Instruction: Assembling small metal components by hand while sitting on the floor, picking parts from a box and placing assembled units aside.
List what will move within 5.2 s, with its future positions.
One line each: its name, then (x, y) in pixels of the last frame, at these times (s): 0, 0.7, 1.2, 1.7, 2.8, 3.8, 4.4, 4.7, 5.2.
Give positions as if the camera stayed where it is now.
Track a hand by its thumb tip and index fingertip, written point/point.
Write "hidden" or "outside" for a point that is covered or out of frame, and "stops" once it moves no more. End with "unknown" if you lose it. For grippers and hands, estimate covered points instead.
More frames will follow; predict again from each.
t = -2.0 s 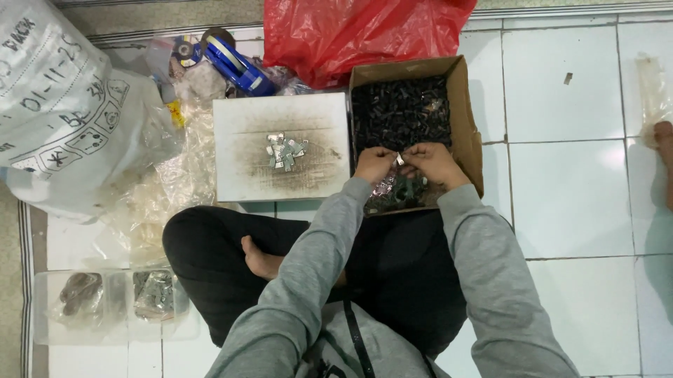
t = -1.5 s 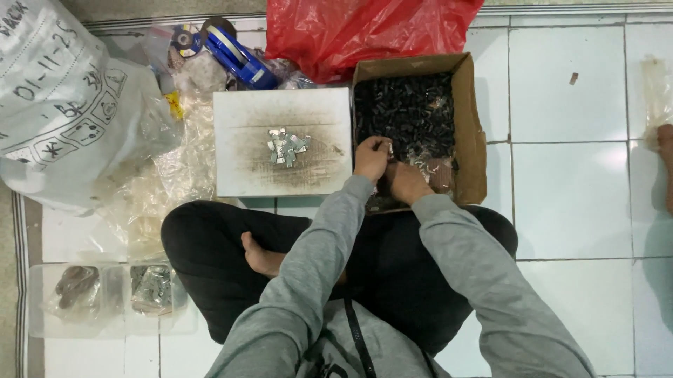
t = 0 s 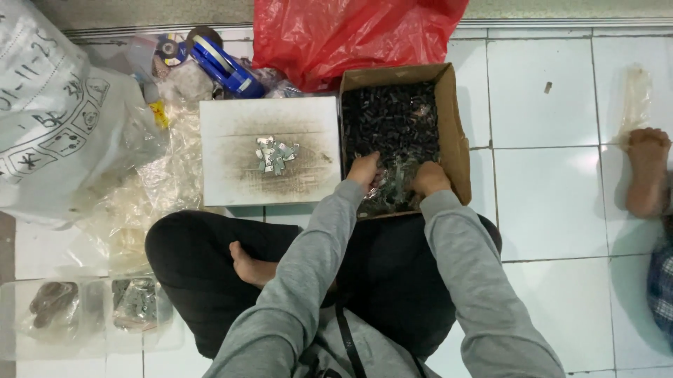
handful of small metal plates: hidden (393, 169) (397, 166) hidden (386, 162) (285, 147) hidden hidden hidden
left hand: (378, 153)/(381, 164) (395, 167)/(391, 164) (397, 168)/(394, 166) (385, 168)/(384, 166) (399, 147)/(392, 146) (271, 154)/(269, 136) (372, 167)/(373, 171) (374, 169)/(372, 176) (381, 170)/(380, 180)
right hand: (412, 182)/(419, 183) (396, 170)/(396, 167) (399, 169)/(398, 168) (417, 171)/(414, 168) (402, 155)/(399, 149) (328, 145)/(312, 132) (390, 165)/(382, 167) (396, 170)/(389, 167) (440, 157)/(441, 159)

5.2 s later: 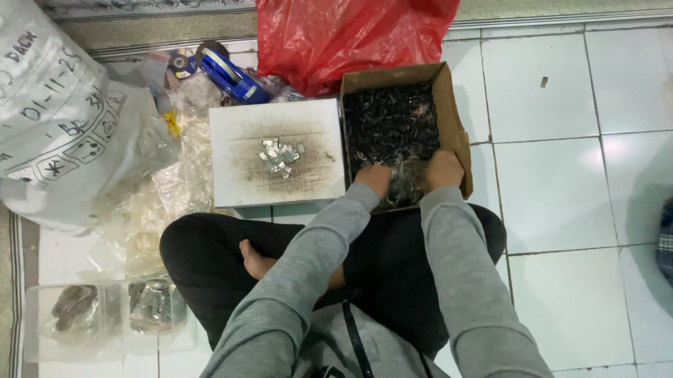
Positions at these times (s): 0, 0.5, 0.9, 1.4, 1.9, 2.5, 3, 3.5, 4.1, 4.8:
left hand: (381, 178)/(380, 188) (380, 173)/(381, 168) (388, 163)/(388, 161) (393, 158)/(391, 160) (364, 136)/(372, 138) (369, 148)/(377, 148) (376, 168)/(377, 175) (368, 169)/(367, 178) (378, 156)/(378, 157) (373, 140)/(374, 145)
right hand: (438, 163)/(439, 165) (437, 164)/(442, 166) (432, 168)/(433, 172) (394, 166)/(395, 162) (362, 194)/(359, 179) (372, 182)/(374, 185) (373, 185)/(375, 192) (391, 181)/(387, 183) (394, 182)/(396, 168) (395, 172)/(392, 167)

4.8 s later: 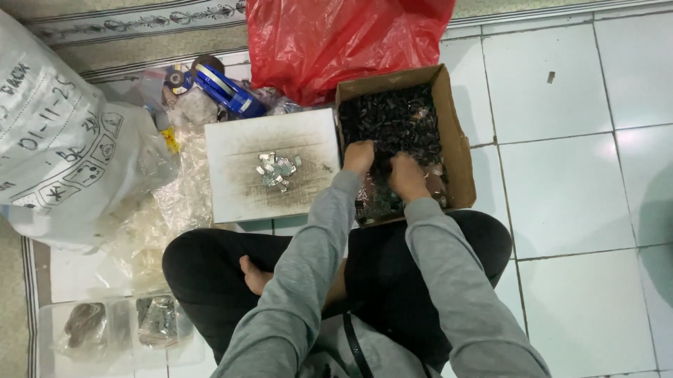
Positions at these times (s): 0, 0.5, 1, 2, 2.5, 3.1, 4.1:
left hand: (371, 141)/(373, 146) (373, 152)/(374, 151) (373, 161)/(374, 167) (372, 154)/(370, 156) (379, 165)/(378, 170) (385, 173)/(382, 173) (387, 158)/(388, 156)
right hand: (395, 172)/(393, 167) (397, 169)/(389, 161) (404, 164)/(405, 159) (400, 180)/(399, 184) (402, 178)/(396, 178) (398, 166)/(398, 164) (403, 161)/(410, 157)

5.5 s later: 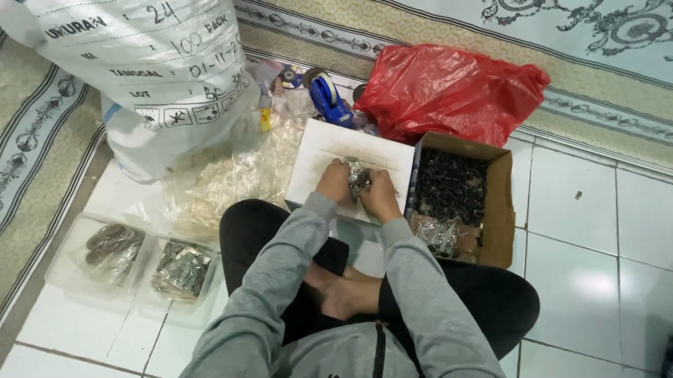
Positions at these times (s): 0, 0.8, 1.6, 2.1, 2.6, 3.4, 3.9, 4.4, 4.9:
small clear plastic bag: hidden hidden (307, 191) (357, 249) (356, 266) (358, 260) (357, 248) (350, 230) (328, 193)
left hand: (345, 185)/(345, 172) (273, 139)/(267, 133) (313, 188)/(313, 187) (364, 246)/(360, 239) (355, 263)/(353, 256) (355, 273)/(353, 267) (363, 261)/(362, 229) (360, 238)/(357, 215) (343, 203)/(331, 178)
right hand: (363, 191)/(367, 177) (369, 194)/(370, 184) (369, 187)/(366, 189) (363, 241)/(362, 247) (353, 265)/(357, 257) (359, 262)/(362, 246) (366, 241)/(366, 238) (363, 221)/(363, 220) (344, 191)/(356, 162)

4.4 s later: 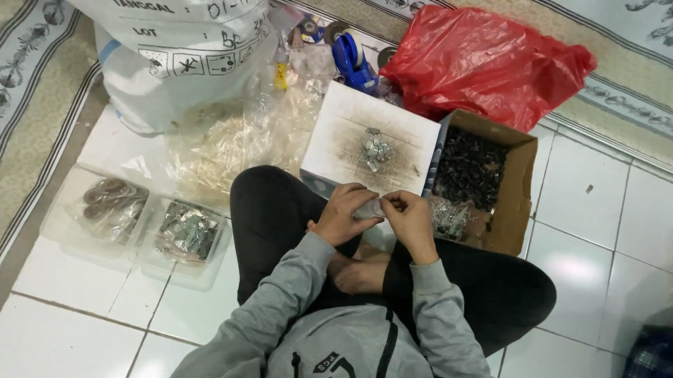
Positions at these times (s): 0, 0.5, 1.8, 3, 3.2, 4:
small clear plastic bag: (369, 209) (350, 168) (361, 165) (350, 159) (352, 161) (361, 166)
left hand: (380, 218)/(378, 194) (364, 180)/(354, 153) (372, 175)/(366, 149) (364, 165)/(353, 141) (367, 167)/(358, 143) (371, 172)/(364, 148)
right hand: (384, 200)/(382, 199) (365, 167)/(380, 137) (376, 153)/(376, 150) (368, 168)/(363, 142) (369, 162)/(364, 154) (382, 160)/(375, 147)

